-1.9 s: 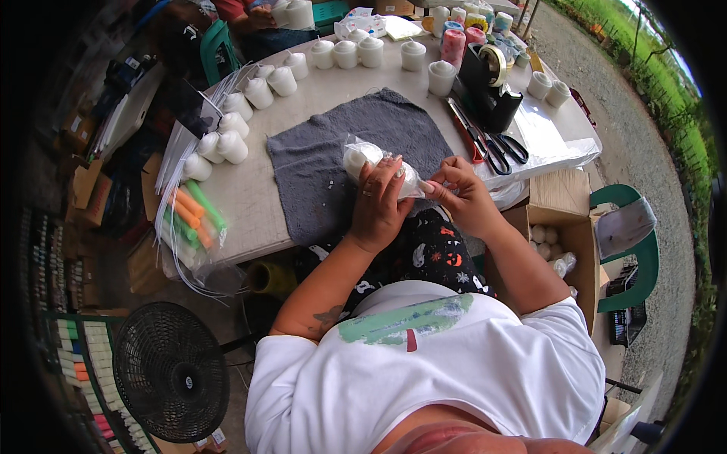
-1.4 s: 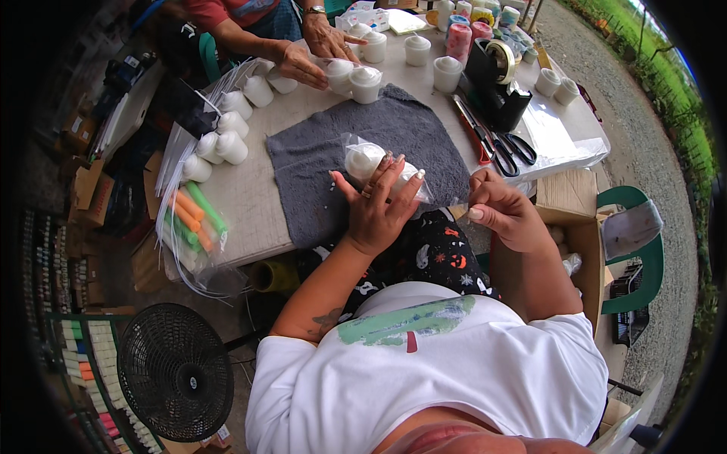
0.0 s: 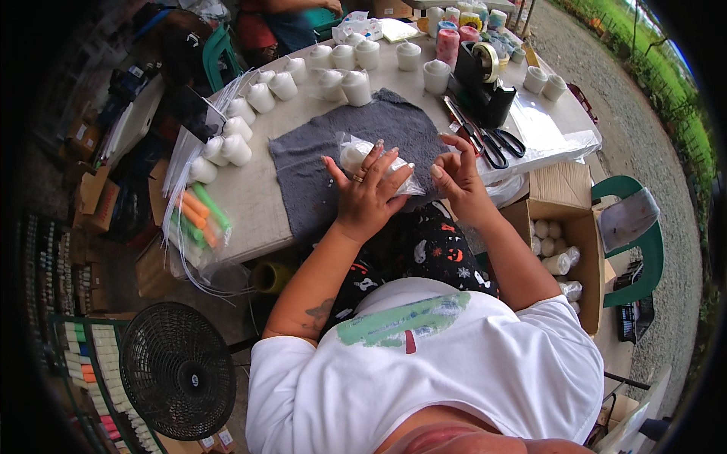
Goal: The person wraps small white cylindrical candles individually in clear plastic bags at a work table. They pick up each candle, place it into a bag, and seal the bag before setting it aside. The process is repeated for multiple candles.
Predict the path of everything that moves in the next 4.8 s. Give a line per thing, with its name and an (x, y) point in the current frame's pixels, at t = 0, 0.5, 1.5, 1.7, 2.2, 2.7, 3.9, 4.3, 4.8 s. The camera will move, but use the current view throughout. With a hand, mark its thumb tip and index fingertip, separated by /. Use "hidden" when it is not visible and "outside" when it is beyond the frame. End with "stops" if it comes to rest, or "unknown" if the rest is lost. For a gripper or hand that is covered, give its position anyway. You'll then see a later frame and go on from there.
left hand: (407, 193)/(410, 172) (406, 191)/(409, 173) (416, 211)/(394, 149) (384, 212)/(408, 150) (377, 182)/(362, 135) (379, 169)/(360, 144) (387, 203)/(378, 137) (361, 190)/(369, 131) (383, 188)/(381, 141)
right hand: (432, 171)/(434, 147) (406, 189)/(410, 193) (483, 93)/(499, 81) (509, 78)/(508, 85) (504, 105)/(503, 105) (398, 155)/(396, 163) (505, 77)/(502, 90) (505, 98)/(503, 98) (401, 159)/(425, 118)

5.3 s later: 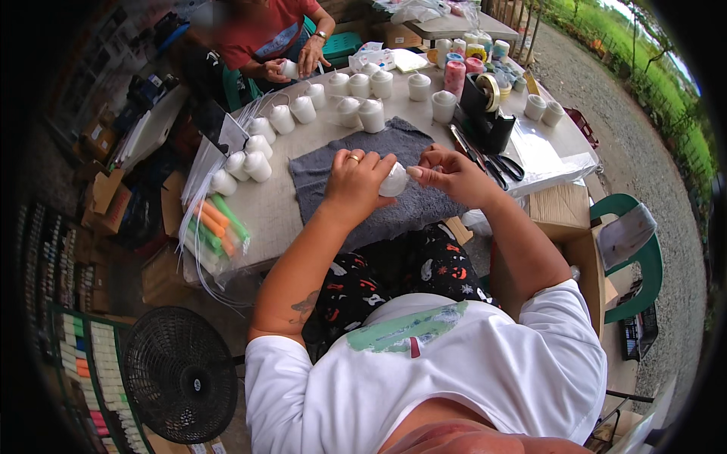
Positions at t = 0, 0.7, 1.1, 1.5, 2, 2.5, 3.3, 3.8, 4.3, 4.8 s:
clear bag of two white candles: (387, 178) (367, 196) (369, 198) (382, 191) (370, 203) (364, 208) (515, 224) (567, 252) hidden hidden
left hand: (390, 200)/(393, 160) (381, 208)/(363, 171) (384, 214)/(365, 173) (399, 214)/(374, 164) (386, 229)/(360, 174) (382, 238)/(355, 180) (497, 245)/(523, 181) (363, 231)/(333, 181) (298, 224)/(285, 207) (324, 192)/(308, 171)
right hand: (410, 173)/(418, 177) (508, 100)/(504, 111) (509, 134)/(506, 135) (434, 182)/(434, 143) (408, 198)/(412, 138) (409, 206)/(422, 208) (515, 224)/(510, 206) (568, 244)/(566, 245) (500, 155)/(499, 145) (355, 128)/(351, 101)

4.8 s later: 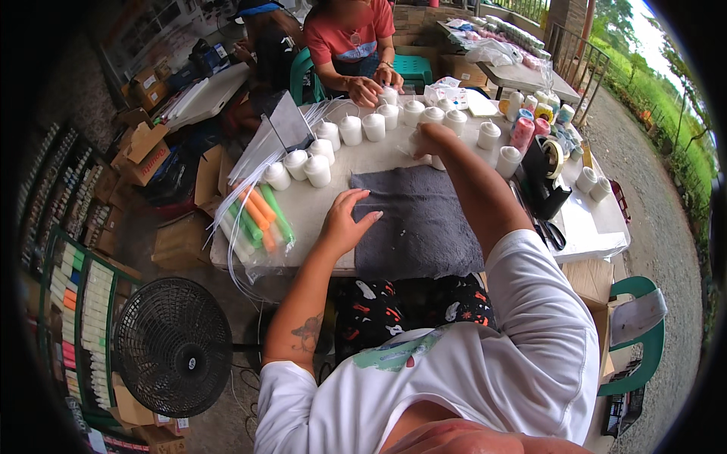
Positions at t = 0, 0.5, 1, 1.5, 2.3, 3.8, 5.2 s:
clear plastic bag with a white candle: (437, 159) (445, 203) (459, 195) (454, 194) (451, 191) (465, 193) (465, 202)
small white candle: (418, 148) (422, 208) (453, 223) (451, 223) (456, 218) stops
left hand: (378, 216)/(365, 192) (432, 227)/(410, 189) (441, 246)/(432, 218) (438, 241)/(436, 235) (448, 244)/(433, 235) (465, 217)/(442, 164) (472, 230)/(455, 173)
right hand: (414, 158)/(415, 130) (450, 223)/(429, 178) (468, 212)/(455, 173) (450, 248)/(459, 214) (466, 237)/(478, 217) (471, 211)/(465, 179) (479, 219)/(465, 186)

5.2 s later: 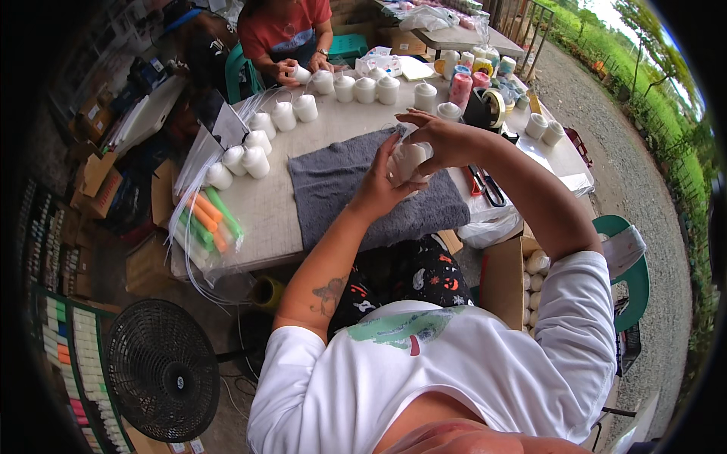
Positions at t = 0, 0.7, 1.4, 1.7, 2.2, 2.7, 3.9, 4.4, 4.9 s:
clear plastic bag with a white candle: (409, 161) (355, 160) (324, 153) (313, 160) (313, 167) (316, 174) (305, 179) stops
small white candle: (403, 179) (383, 164) (364, 167) (374, 163) (374, 100) stops
small white candle: (365, 90) (365, 90) (365, 90) (365, 90) (365, 90) (367, 85) (351, 220) (346, 220) (344, 214)
left hand: (421, 188)/(394, 134) (357, 166)/(363, 127) (335, 163)/(346, 137) (323, 169)/(334, 146) (316, 178)/(326, 156) (325, 197)/(339, 177) (333, 225)/(324, 221) (338, 233)/(328, 226) (343, 235)/(318, 211)
right hand: (426, 176)/(406, 146) (405, 185)/(398, 139) (373, 174)/(368, 147) (383, 176)/(376, 147) (369, 118)/(386, 87) (366, 92)/(373, 73) (355, 236)/(355, 200) (358, 235)/(361, 205) (354, 231)/(352, 191)

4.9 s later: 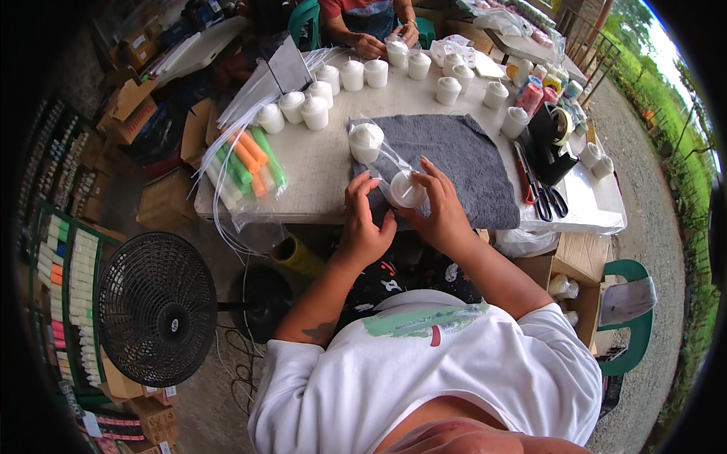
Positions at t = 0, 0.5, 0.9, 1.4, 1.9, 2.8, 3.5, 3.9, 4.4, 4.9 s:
clear plastic bag with a white candle: (367, 144) (368, 145) (367, 143) (367, 141) (362, 140) (363, 158) (366, 162) (364, 159) (362, 158) (431, 135)
small white candle: (407, 190) (402, 183) (396, 178) (388, 172) (374, 162) (366, 190) (366, 191) (365, 189) (361, 187) (437, 167)
left hand: (394, 212)/(376, 180) (410, 201)/(403, 170) (398, 194)/(393, 174) (391, 196)/(368, 185) (378, 207)/(377, 207) (379, 219)/(387, 229) (381, 231)/(388, 241) (380, 231)/(380, 237) (360, 215)/(356, 195) (430, 201)/(421, 206)
right hand: (405, 211)/(416, 169) (408, 205)/(410, 175) (398, 200)/(393, 161) (401, 193)/(382, 151) (390, 191)/(377, 160) (383, 214)/(366, 172) (381, 226)/(361, 186) (381, 216)/(360, 181) (370, 210)/(352, 183) (436, 196)/(428, 155)

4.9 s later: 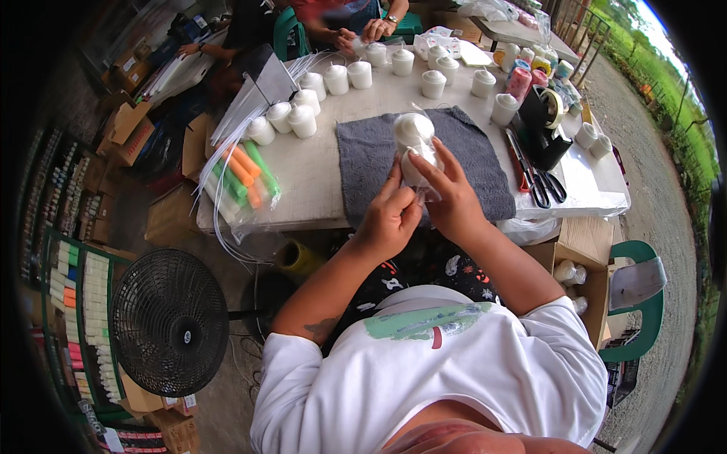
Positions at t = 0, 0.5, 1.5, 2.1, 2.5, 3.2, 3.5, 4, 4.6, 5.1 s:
clear plastic bag with a white candle: (413, 133) (457, 155) (461, 165) (456, 153) (455, 159) (451, 173) (452, 157) stops
small white candle: (418, 166) (454, 185) hidden (453, 183) (453, 193) (455, 210) (452, 189) stops
left hand: (418, 199)/(411, 204) (441, 213)/(430, 206) (456, 149)/(436, 156) (460, 177)/(439, 132) (461, 173)/(455, 139) (465, 206)/(432, 140) (464, 189)/(442, 129) (455, 190)/(431, 155) (445, 183)/(436, 154) (448, 183)/(451, 153)
right hand: (426, 193)/(412, 153) (460, 204)/(461, 170) (459, 165)/(462, 140) (454, 134)/(453, 139) (451, 142)/(448, 143) (473, 167)/(458, 151) (468, 183)/(468, 129) (463, 184)/(469, 157) (469, 188)/(460, 164) (467, 192)/(456, 164)

